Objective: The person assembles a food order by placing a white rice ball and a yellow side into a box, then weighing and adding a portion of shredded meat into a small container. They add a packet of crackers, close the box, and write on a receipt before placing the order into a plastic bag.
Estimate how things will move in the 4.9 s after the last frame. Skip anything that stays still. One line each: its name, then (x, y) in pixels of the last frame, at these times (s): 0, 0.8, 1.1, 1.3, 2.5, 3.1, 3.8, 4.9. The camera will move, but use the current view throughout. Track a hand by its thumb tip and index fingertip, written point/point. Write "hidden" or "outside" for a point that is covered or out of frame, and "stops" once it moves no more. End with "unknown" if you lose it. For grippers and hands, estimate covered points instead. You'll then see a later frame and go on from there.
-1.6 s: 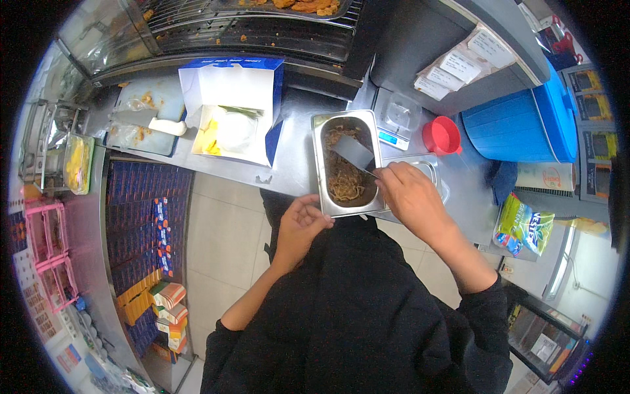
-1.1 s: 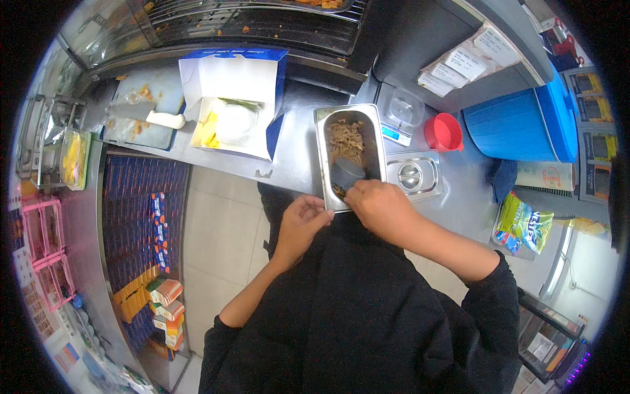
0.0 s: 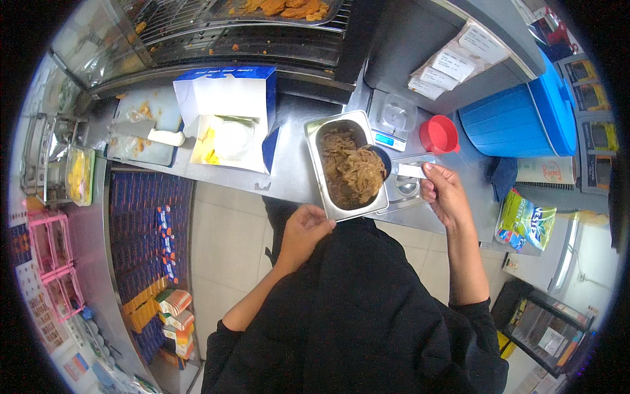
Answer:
steel pan of shredded meat: (346, 165) (341, 165) (342, 166) (342, 165) hidden (334, 172) (336, 170) (338, 167)
dark measuring scoop: (379, 164) (423, 110) (417, 108) (420, 107) (339, 187) (339, 187) (340, 187) (353, 173)
right hand: (426, 164)/(421, 178) (447, 138)/(438, 142) (428, 141)/(428, 135) (431, 140)/(431, 134) (391, 145)/(390, 137) (381, 134)/(385, 127) (363, 211)/(369, 204) (377, 191)/(379, 189)

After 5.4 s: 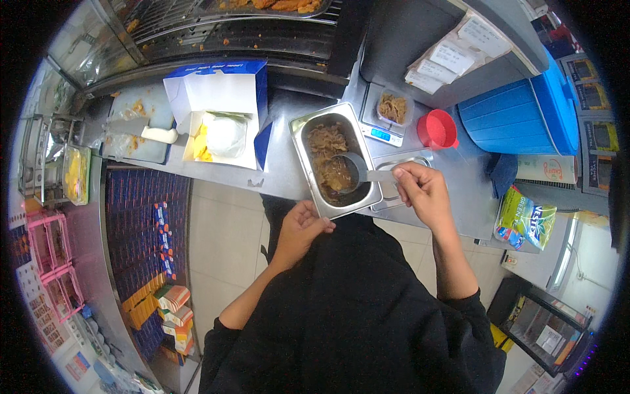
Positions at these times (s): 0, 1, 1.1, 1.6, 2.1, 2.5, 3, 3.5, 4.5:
steel pan of shredded meat: (336, 162) (333, 159) (333, 159) (333, 160) (333, 159) (333, 159) (330, 159) (329, 162) (304, 135)
dark measuring scoop: (354, 171) (409, 100) (413, 98) (404, 104) (404, 102) (410, 104) (338, 177) (338, 177) hidden
steel pan lid: (399, 177) (399, 177) (399, 177) (399, 177) (399, 177) (399, 177) (401, 180) (401, 164) (301, 126)
right hand: (396, 173)/(390, 177) (421, 130)/(423, 124) (427, 131)/(429, 124) (415, 136)/(418, 132) (415, 134)/(416, 130) (442, 128)/(440, 125) (405, 176)/(408, 169) (410, 174)/(415, 173) (374, 159)/(373, 136)

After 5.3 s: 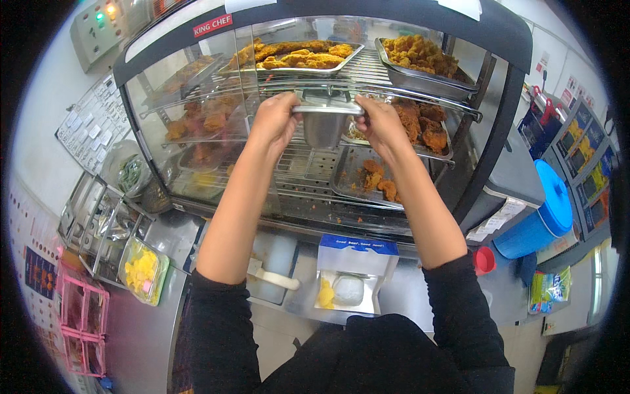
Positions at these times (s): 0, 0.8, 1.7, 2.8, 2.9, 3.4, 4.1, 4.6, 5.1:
steel pan of shredded meat: (325, 125) (315, 115) stops
steel pan lid: (326, 105) (314, 99) (314, 99) (314, 99) (314, 99) (314, 99) (314, 99) (314, 99) hidden
small clear plastic container: (458, 257) (458, 257) (446, 259) (432, 304) stops
small clear plastic lid: hidden (483, 300) (483, 300) (483, 300) (483, 300) (465, 305) stops
sliding glass warmer door: (209, 123) (244, 139) (372, 141) stops
left hand: (297, 93)/(302, 95) (306, 156)/(290, 120) (442, 265)/(457, 241) (411, 310)/(410, 302) (410, 309)/(408, 301) (421, 318)/(421, 278) (399, 324)/(401, 302) (218, 359)/(205, 351) (163, 341)/(156, 337)
right hand: (356, 97)/(353, 103) (373, 121)/(364, 119) (441, 260)/(456, 249) (435, 281)/(431, 275) (452, 292)/(455, 278) (457, 315)/(461, 283) (447, 302)/(457, 291) (245, 354)/(253, 342) (163, 292)/(176, 286)

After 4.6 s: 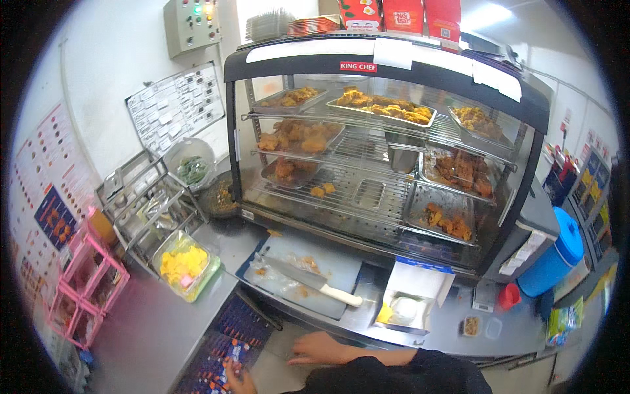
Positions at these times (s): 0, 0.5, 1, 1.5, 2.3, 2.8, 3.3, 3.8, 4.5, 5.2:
foil pouch of golden crumbs: (157, 210) (157, 210) (157, 210) (164, 213) (156, 270) (283, 313) (437, 386) (531, 319) (531, 320) (536, 315)
left hand: (246, 370)/(233, 359) (183, 340)/(174, 334) (171, 344)/(163, 337) (174, 363)/(166, 359) (171, 310)/(136, 273) (281, 336)/(257, 293) (438, 382)/(432, 375) (542, 314)/(538, 317) (542, 309)/(536, 313) (545, 303)/(538, 309)
right hand: (292, 364)/(301, 354) (211, 288)/(226, 286) (184, 209)/(190, 214) (166, 198)/(163, 195) (141, 251)/(142, 250) (283, 334)/(289, 319) (457, 374)/(457, 363) (533, 324)/(535, 317) (539, 314)/(537, 312) (545, 308)/(538, 308)

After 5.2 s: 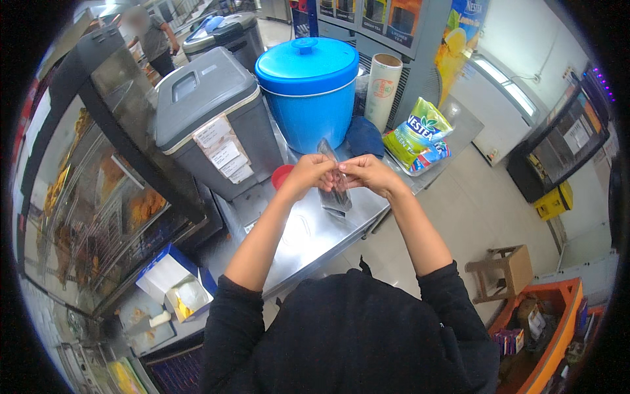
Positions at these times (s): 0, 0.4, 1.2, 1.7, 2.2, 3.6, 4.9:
foil pouch of golden crumbs: (334, 182) (332, 188) (336, 188) (306, 166) (284, 189) (288, 221) (282, 209)
left hand: (335, 160)/(334, 171) (329, 163)/(330, 172) (337, 173)/(330, 177) (287, 174)/(289, 186) (247, 202)/(252, 207) (261, 233)/(225, 210) (259, 230)/(252, 216)
right hand: (340, 166)/(333, 171) (334, 173)/(334, 170) (353, 161)/(351, 148) (353, 185)/(331, 173) (325, 200)/(322, 181) (321, 197)/(320, 196) (307, 204)/(307, 165)

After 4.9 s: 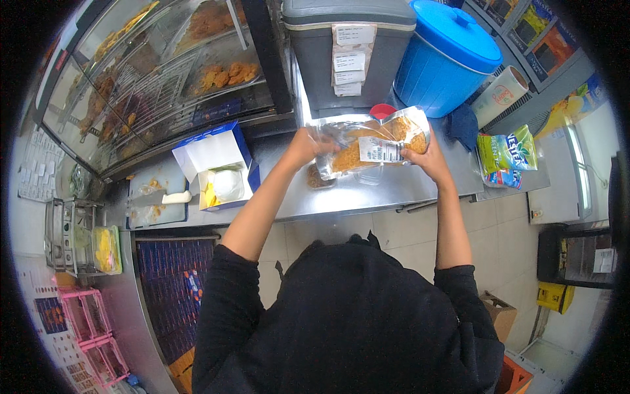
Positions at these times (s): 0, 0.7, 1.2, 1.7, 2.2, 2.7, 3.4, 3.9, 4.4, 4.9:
foil pouch of golden crumbs: (372, 143) (366, 139) (365, 138) (371, 138) (368, 137) (367, 140) (369, 140) (376, 142) (372, 145) (230, 201)
left hand: (338, 150)/(334, 134) (337, 153)/(334, 135) (337, 150)/(335, 132) (340, 151)/(340, 133) (341, 148)/(338, 132) (337, 154)/(335, 134) (341, 150)/(338, 133) (346, 150)/(344, 132) (363, 121)/(348, 121) (182, 203)/(185, 208)
right hand: (401, 151)/(414, 116) (395, 150)/(410, 110) (395, 147)/(412, 107) (401, 150)/(417, 111) (398, 149)/(414, 111) (397, 153)/(412, 113) (399, 153)/(413, 114) (407, 155)/(420, 129) (402, 171)/(384, 164) (289, 193)/(262, 201)

